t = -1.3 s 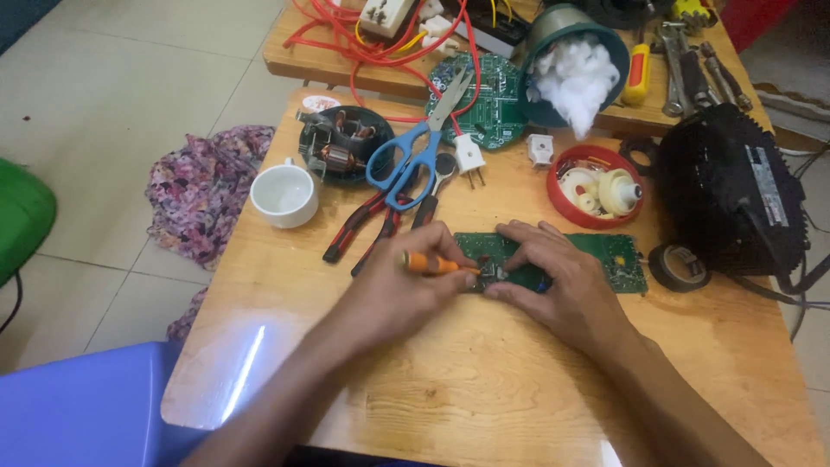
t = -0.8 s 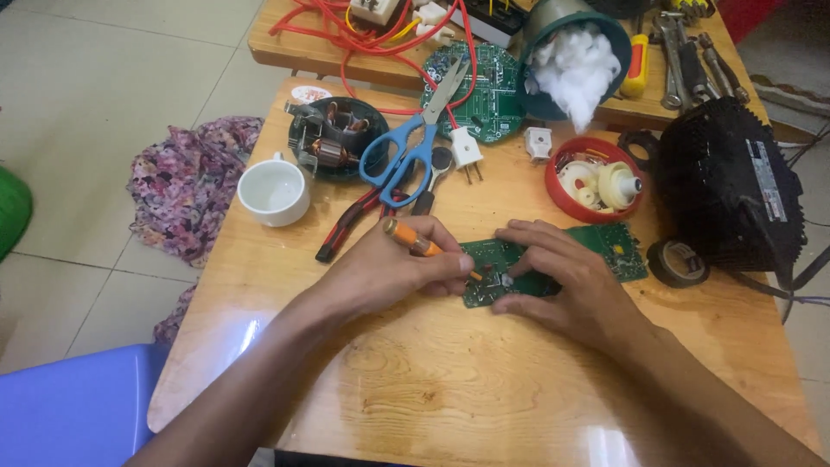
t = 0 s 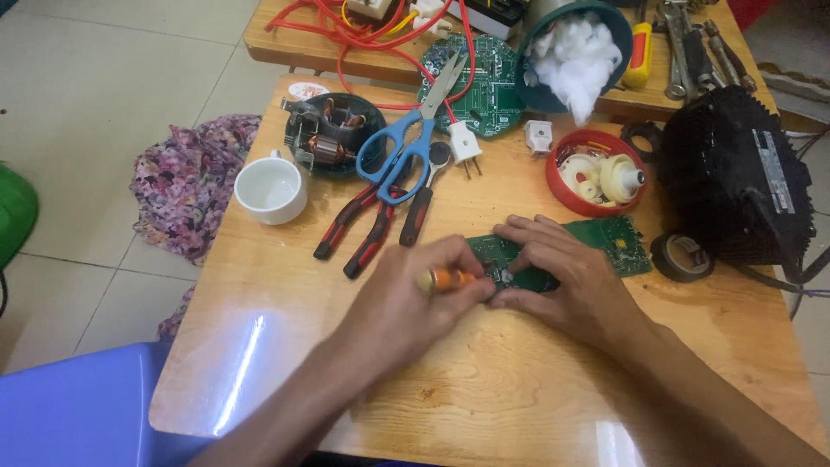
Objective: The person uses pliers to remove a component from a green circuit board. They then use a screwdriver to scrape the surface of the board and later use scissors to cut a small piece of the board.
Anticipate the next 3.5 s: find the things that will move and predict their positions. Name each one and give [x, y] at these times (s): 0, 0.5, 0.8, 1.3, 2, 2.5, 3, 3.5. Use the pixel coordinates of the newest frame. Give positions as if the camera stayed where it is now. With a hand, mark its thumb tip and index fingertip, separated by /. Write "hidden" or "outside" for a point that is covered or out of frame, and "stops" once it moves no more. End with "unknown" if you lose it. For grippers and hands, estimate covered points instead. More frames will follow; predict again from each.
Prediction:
orange-handled screwdriver: [454, 279] [451, 318] [465, 326] [461, 317] [441, 273] [452, 298] [460, 297] [479, 326]
left hand: [484, 295]/[485, 279] [486, 319]/[482, 310] [494, 318]/[484, 317] [494, 310]/[489, 309] [480, 278]/[471, 269] [490, 288]/[480, 298] [495, 293]/[484, 295] [501, 306]/[484, 313]
right hand: [489, 302]/[509, 274] [494, 307]/[516, 279] [495, 304]/[520, 278] [497, 301]/[517, 276] [490, 292]/[517, 271] [490, 293]/[521, 276] [492, 293]/[521, 273] [498, 286]/[521, 272]

